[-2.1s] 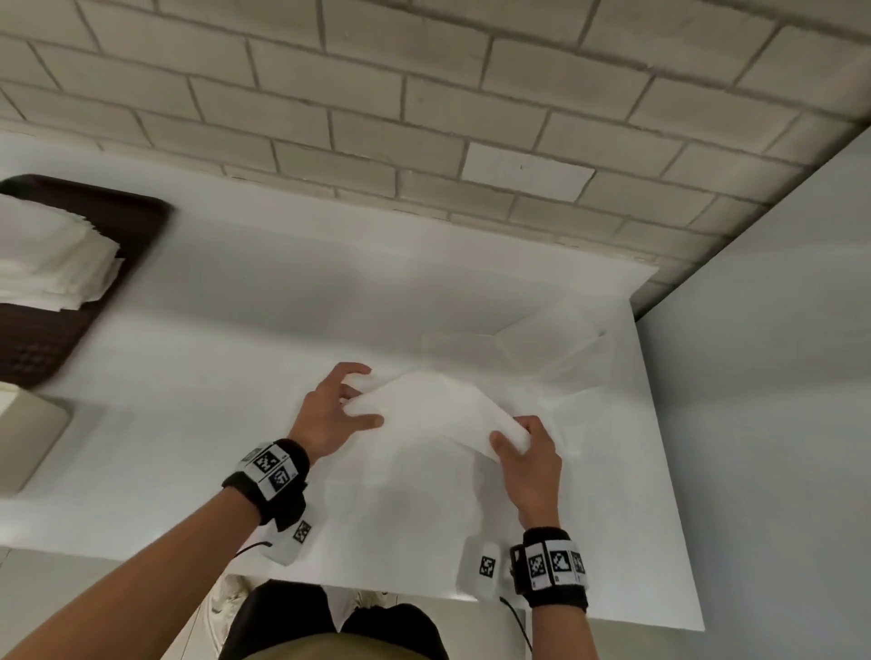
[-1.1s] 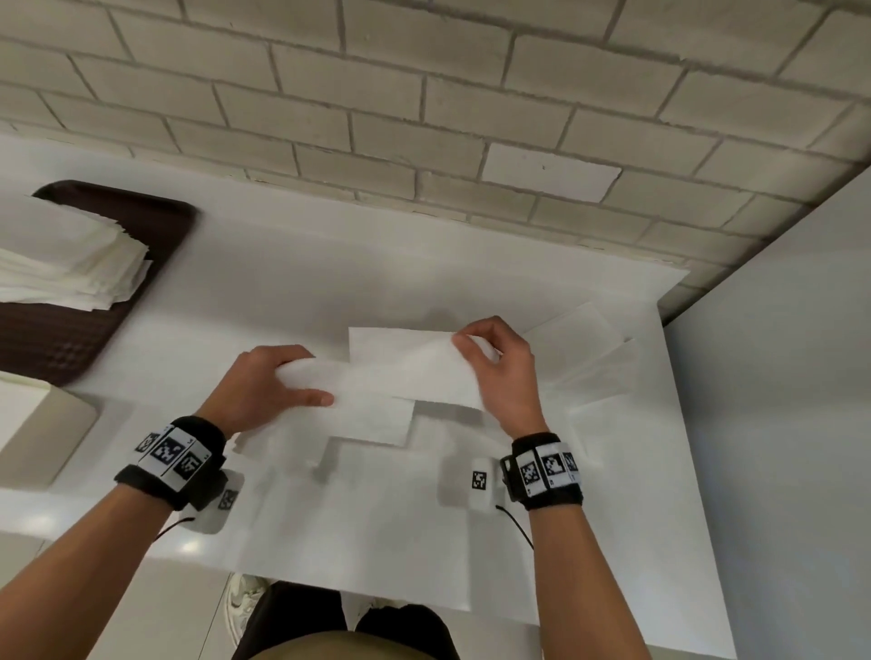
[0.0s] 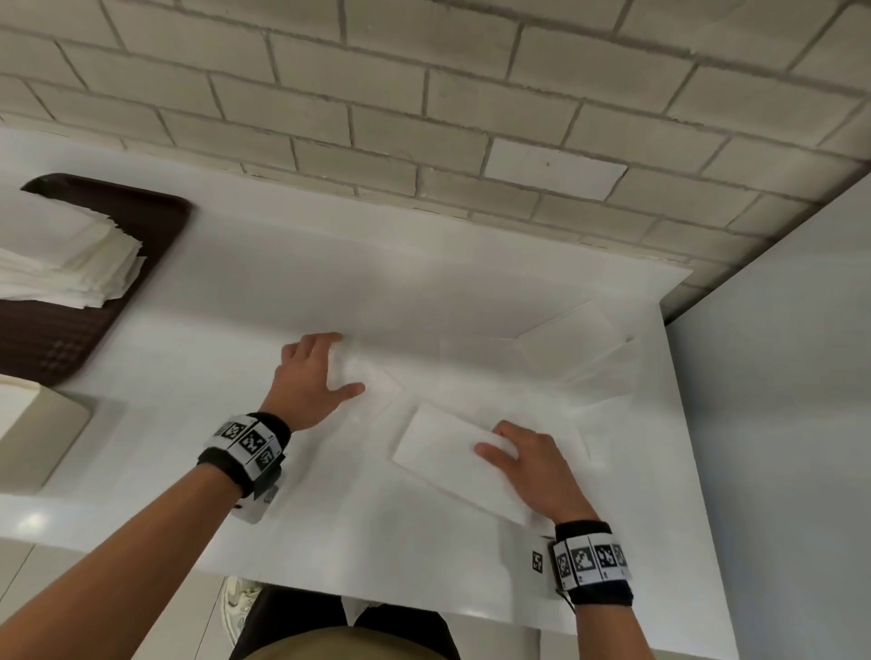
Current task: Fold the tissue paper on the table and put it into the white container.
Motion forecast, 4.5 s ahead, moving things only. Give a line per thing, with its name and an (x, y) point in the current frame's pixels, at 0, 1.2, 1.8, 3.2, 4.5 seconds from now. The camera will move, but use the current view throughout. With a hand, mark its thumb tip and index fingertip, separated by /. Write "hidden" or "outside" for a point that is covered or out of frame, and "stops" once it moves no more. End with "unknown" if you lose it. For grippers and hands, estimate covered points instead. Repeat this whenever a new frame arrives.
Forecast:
folded white tissue paper stack: (456, 459) (466, 441) (490, 453) (460, 402) (488, 396)
white tissue sheet: (569, 340) (569, 340) (569, 340) (569, 340) (507, 344)
left hand: (359, 391)/(340, 347) (438, 397)/(429, 400) (460, 452)/(456, 412) (408, 371)/(398, 370) (472, 277)/(466, 268)
right hand: (476, 443)/(490, 450) (520, 453)/(540, 429) (533, 436)/(555, 426) (485, 413)/(497, 385) (496, 334)/(508, 298)

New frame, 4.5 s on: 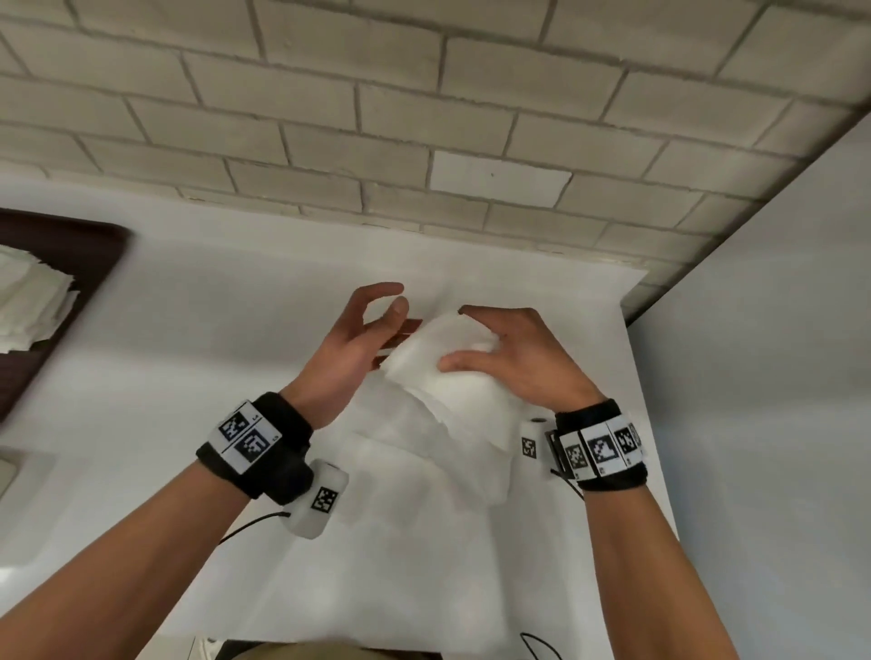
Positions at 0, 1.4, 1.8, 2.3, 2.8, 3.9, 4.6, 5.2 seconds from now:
folded white tissue paper stack: (429, 429) (418, 451) (409, 489) (424, 496) (424, 496) (383, 466) (407, 488) (387, 478)
white tissue sheet: (562, 387) (562, 387) (562, 387) (486, 406) (485, 398) (382, 470) hidden hidden
left hand: (407, 303)/(405, 292) (400, 395)/(391, 413) (357, 469)/(349, 444) (428, 417)/(415, 397) (444, 388)/(414, 341) (337, 402)/(322, 399) (374, 482)/(360, 431) (373, 454)/(365, 406)
right hand: (436, 361)/(443, 325) (432, 486)/(446, 453) (447, 495)/(477, 476) (499, 402)/(505, 403) (504, 426)/(513, 444) (442, 461)/(452, 467) (463, 413)/(475, 423) (423, 467)/(430, 434)

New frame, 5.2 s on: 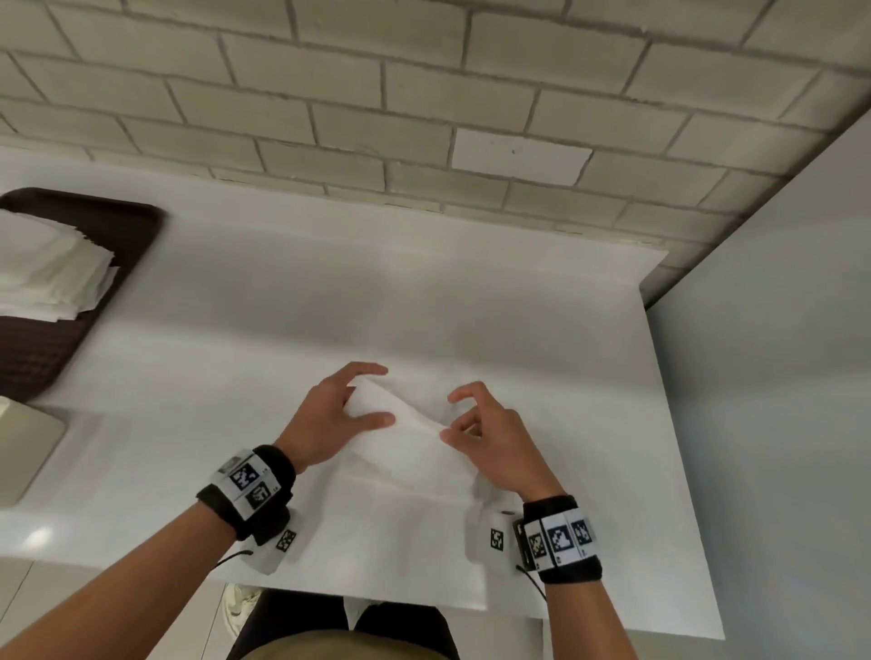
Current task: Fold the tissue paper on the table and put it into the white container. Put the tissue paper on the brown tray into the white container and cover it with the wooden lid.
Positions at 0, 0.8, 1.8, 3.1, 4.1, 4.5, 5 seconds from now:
folded white tissue paper stack: (408, 442) (416, 449) outside (13, 443) (27, 458) stops
thick bunch of white tissues: (48, 264) (48, 264) (48, 264) (48, 264) outside outside outside
left hand: (395, 417)/(388, 372) (404, 464)/(403, 410) outside outside outside outside outside
right hand: (443, 432)/(450, 401) (419, 454)/(444, 406) outside outside outside outside/(17, 234) outside

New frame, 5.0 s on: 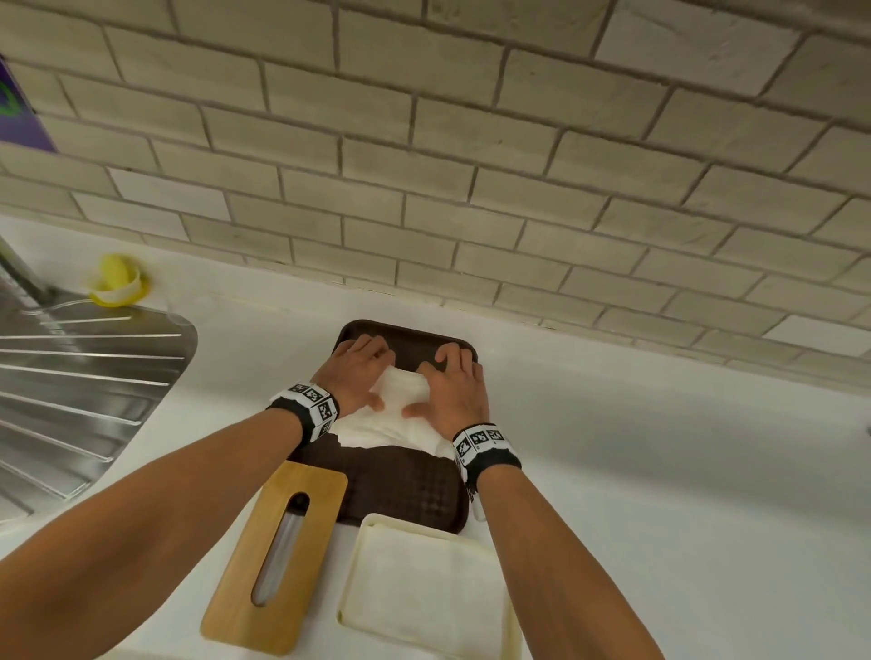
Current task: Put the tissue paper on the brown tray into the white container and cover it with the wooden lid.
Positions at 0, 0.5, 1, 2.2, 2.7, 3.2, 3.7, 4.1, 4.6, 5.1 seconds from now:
thick bunch of white tissues: (395, 406) (393, 395) (441, 545) (424, 595) (433, 595) (432, 593) (432, 592) (412, 608) (418, 601) (428, 615)
wooden lid with slot: (276, 555) (276, 555) (276, 555) (276, 555) (276, 555) (276, 555) (276, 555) (275, 562) (287, 547) (390, 536)
left hand: (382, 403)/(388, 363) (382, 413)/(389, 371) (411, 513)/(405, 477) (388, 589)/(388, 571) (363, 560)/(385, 558) (356, 563)/(386, 552) (356, 563)/(381, 559) (314, 542)/(317, 537) (321, 590)/(290, 554) (381, 626)/(377, 559)
right hand: (402, 412)/(421, 378) (404, 414)/(403, 381) (483, 552)/(526, 484) (443, 606)/(441, 561) (470, 617)/(471, 563) (498, 640)/(480, 563) (475, 645)/(482, 611) (397, 614)/(391, 561) (326, 635)/(350, 592) (450, 623)/(440, 600)

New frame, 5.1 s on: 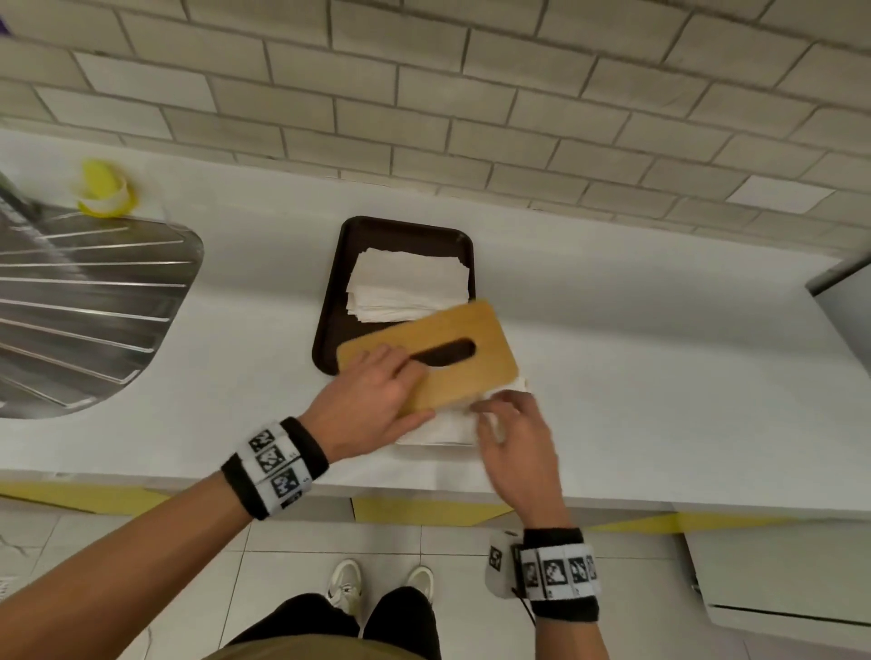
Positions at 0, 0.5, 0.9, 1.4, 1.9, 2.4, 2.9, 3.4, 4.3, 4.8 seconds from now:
thick bunch of white tissues: (449, 426) (449, 426) (449, 426) (449, 426) (449, 426) (451, 414) (446, 408) (434, 411) (445, 401) (446, 400)
wooden lid with slot: (429, 358) (464, 406) (467, 407) (466, 406) (462, 413) (455, 422) (452, 420) (451, 420) (451, 421) (445, 414)
left hand: (433, 415)/(420, 377) (467, 458)/(472, 399) (455, 456)/(452, 369) (481, 457)/(458, 363) (467, 465)/(454, 371) (455, 465)/(442, 390) (455, 463)/(443, 385) (454, 463)/(444, 394) (453, 464)/(442, 381) (456, 464)/(446, 367)
right hand: (483, 415)/(472, 405) (474, 473)/(485, 362) (485, 465)/(490, 372) (500, 377)/(495, 353) (480, 408)/(477, 381) (457, 417)/(454, 416) (453, 402)/(455, 404) (452, 416)/(452, 417) (447, 418)/(432, 383) (450, 409)/(479, 402)

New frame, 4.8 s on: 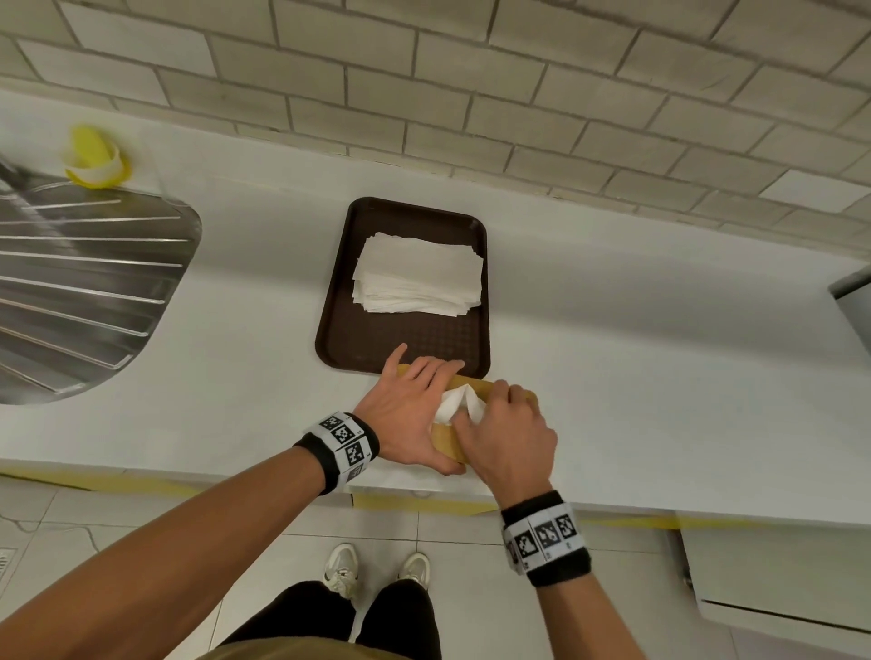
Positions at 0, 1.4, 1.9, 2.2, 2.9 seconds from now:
thick bunch of white tissues: (459, 404) (469, 415) (466, 417) (466, 411) (428, 380)
left hand: (467, 472)/(458, 366) (424, 403)/(423, 406) (414, 397)/(421, 398) (420, 388)/(422, 388) (371, 341)/(379, 358)
right hand: (461, 411)/(492, 404) (507, 419)/(526, 418) (518, 420)/(514, 419) (521, 403)/(511, 402) (497, 356)/(477, 358)

